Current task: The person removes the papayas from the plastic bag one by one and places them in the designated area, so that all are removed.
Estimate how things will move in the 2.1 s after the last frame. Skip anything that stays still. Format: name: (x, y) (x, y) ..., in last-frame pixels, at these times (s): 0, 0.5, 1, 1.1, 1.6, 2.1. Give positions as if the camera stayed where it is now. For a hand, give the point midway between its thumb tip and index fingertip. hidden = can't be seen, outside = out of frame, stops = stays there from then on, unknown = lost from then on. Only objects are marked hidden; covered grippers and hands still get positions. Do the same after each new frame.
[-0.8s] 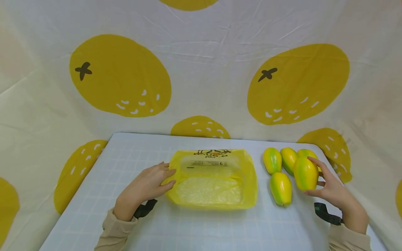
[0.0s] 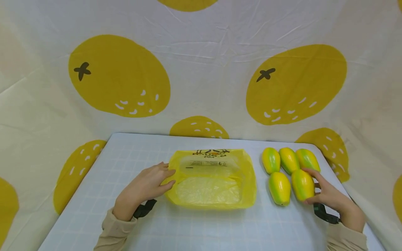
right hand: (305, 187) (304, 188) (302, 187) (302, 186) (308, 174) unknown

